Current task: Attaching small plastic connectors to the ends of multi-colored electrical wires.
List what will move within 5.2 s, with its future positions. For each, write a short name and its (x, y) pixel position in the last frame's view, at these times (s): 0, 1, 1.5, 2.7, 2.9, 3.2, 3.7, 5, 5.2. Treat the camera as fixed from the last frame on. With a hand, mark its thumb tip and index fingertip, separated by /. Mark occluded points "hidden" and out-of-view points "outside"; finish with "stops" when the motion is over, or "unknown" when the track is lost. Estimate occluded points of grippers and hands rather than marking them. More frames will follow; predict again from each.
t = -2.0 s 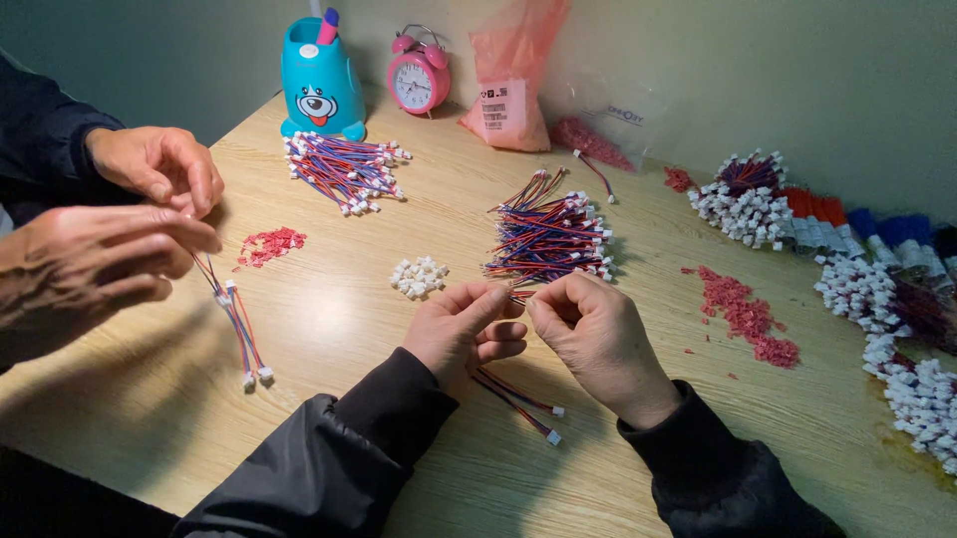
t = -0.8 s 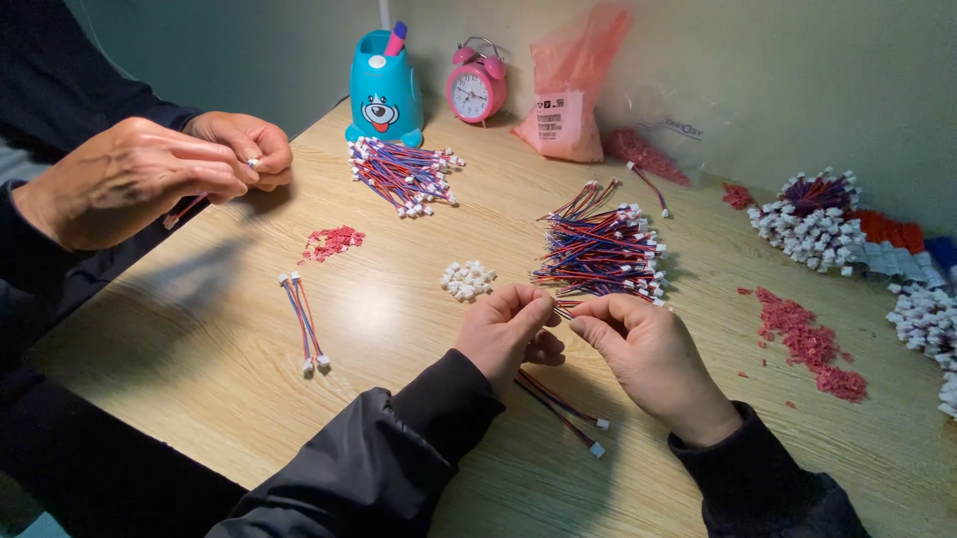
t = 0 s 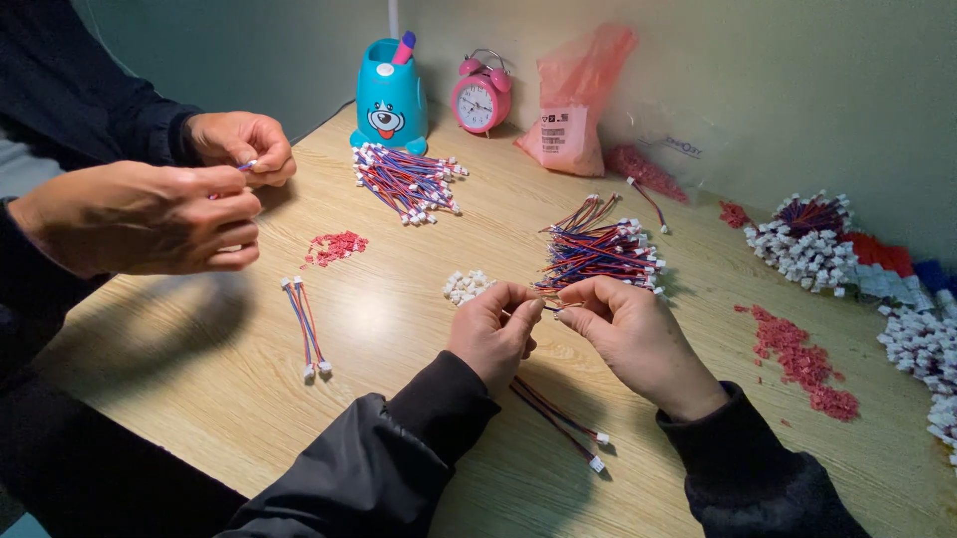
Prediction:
red, blue and black wire set: (552, 306) (543, 309) (550, 330) (545, 328) (543, 328) (539, 328) (541, 329) (540, 324) (547, 321)
left hand: (537, 303)/(540, 304) (533, 301)/(535, 298) (473, 318)/(477, 302) (532, 316)/(528, 316) (530, 315)/(527, 321) (528, 311)/(528, 324) (531, 318)/(529, 326) (526, 310)/(525, 317) (519, 300)/(516, 301)
right hand: (562, 310)/(556, 300) (547, 308)/(544, 310) (546, 326)/(548, 328) (548, 327)/(549, 326) (547, 327)/(547, 326) (545, 326)/(545, 326) (543, 329)/(544, 328) (545, 318)/(542, 323) (553, 316)/(549, 321)

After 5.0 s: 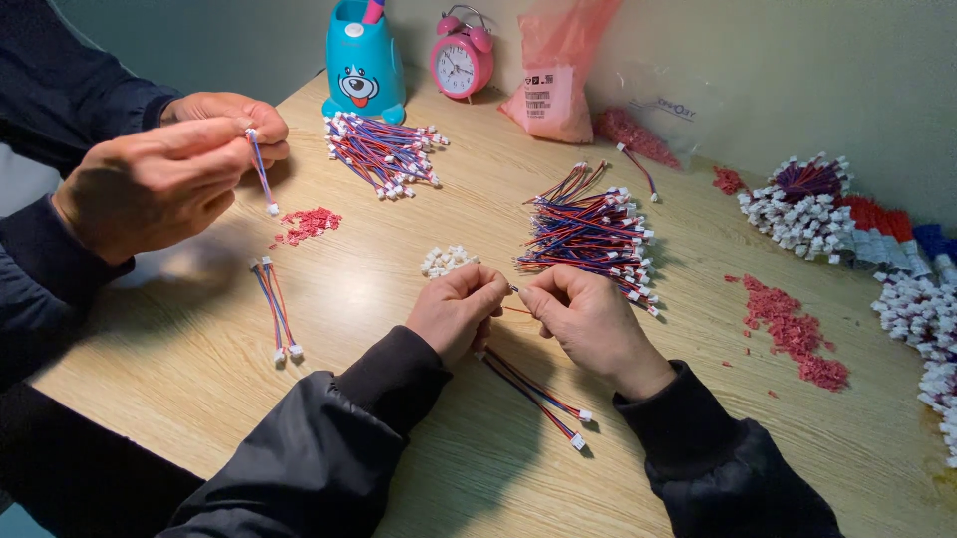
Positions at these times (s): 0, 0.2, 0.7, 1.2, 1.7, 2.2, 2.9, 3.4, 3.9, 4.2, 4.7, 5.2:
left hand: (506, 287)/(505, 294) (499, 276)/(496, 278) (498, 284)/(501, 276) (499, 284)/(498, 275) (503, 293)/(505, 280) stops

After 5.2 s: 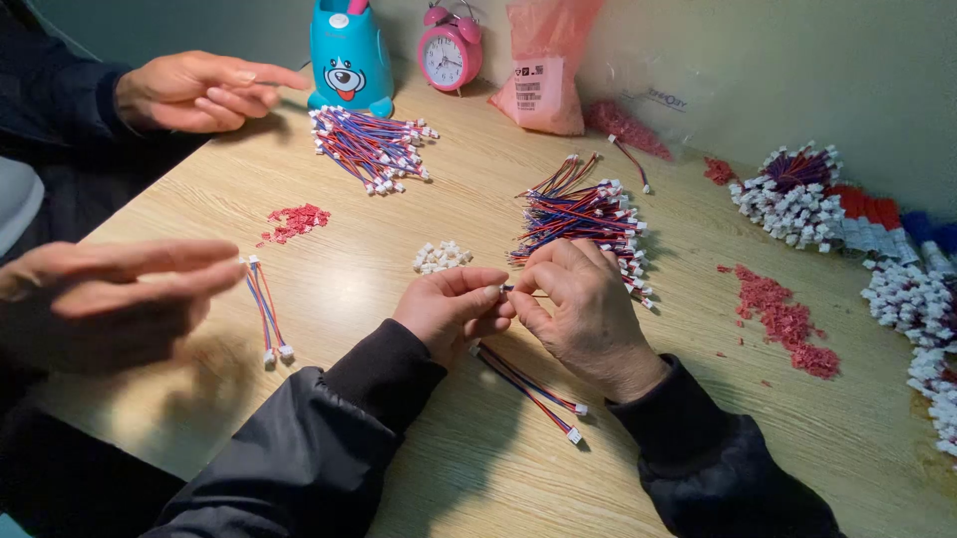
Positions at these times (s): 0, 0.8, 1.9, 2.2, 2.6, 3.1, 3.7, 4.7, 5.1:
red, blue and black wire set: (526, 291) (560, 364) stops
red, blue and black wire set: hidden (604, 295) (565, 291) (562, 301) (566, 302) (564, 295) (560, 284) (530, 287) (531, 284)
left hand: (500, 294)/(503, 279) (516, 328)/(515, 308) (572, 300)/(569, 280) (542, 299)/(544, 301) (557, 310)/(563, 298) (560, 305)/(566, 304) (506, 291)/(509, 291) (517, 286)/(513, 287) (520, 279)/(514, 279)
right hand: (512, 292)/(523, 299) (618, 316)/(627, 305) (588, 304)/(583, 265) (581, 306)/(578, 265) (575, 310)/(572, 269) (562, 301)/(566, 284) (612, 282)/(622, 258) (544, 284)/(543, 295) (543, 281)/(542, 288)

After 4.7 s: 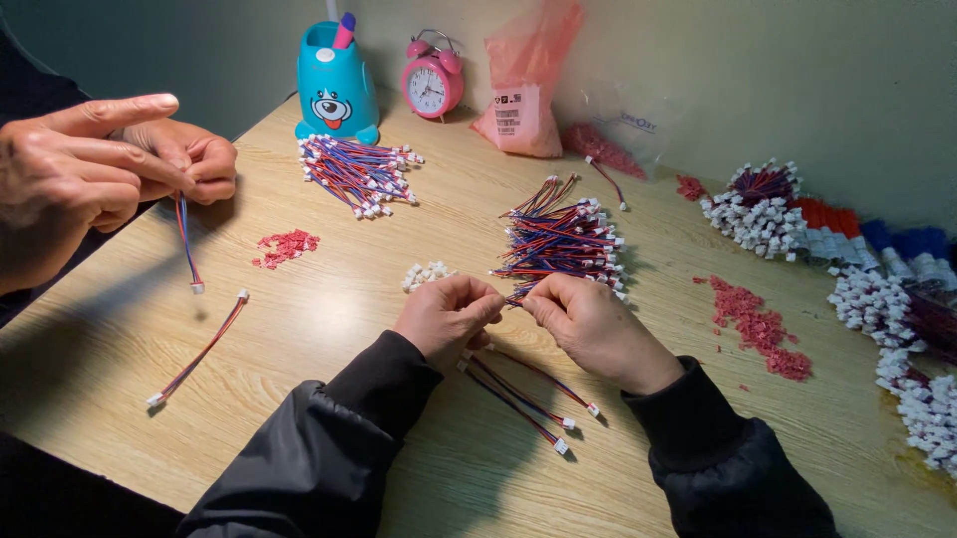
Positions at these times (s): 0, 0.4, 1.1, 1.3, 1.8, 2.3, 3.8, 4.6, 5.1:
left hand: (503, 302)/(500, 303) (505, 294)/(500, 295) (503, 297)/(505, 299) (438, 260)/(439, 255) (451, 292)/(451, 282) (489, 283)/(488, 273) (504, 293)/(503, 292) stops

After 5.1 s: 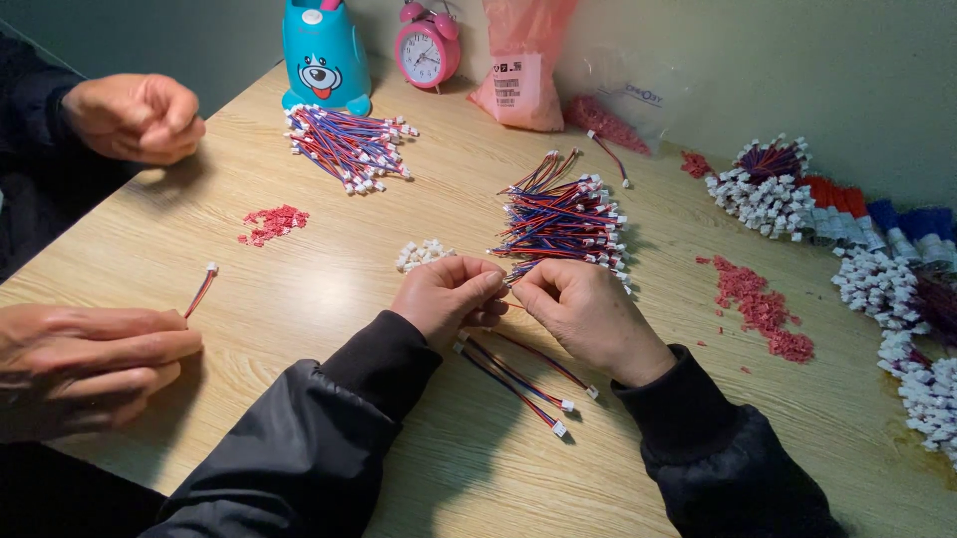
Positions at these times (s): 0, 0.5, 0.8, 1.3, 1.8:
left hand: (504, 277)/(502, 273) (503, 275)/(502, 271) (503, 277)/(502, 275) (505, 277)/(502, 279) (488, 266)/(484, 261)

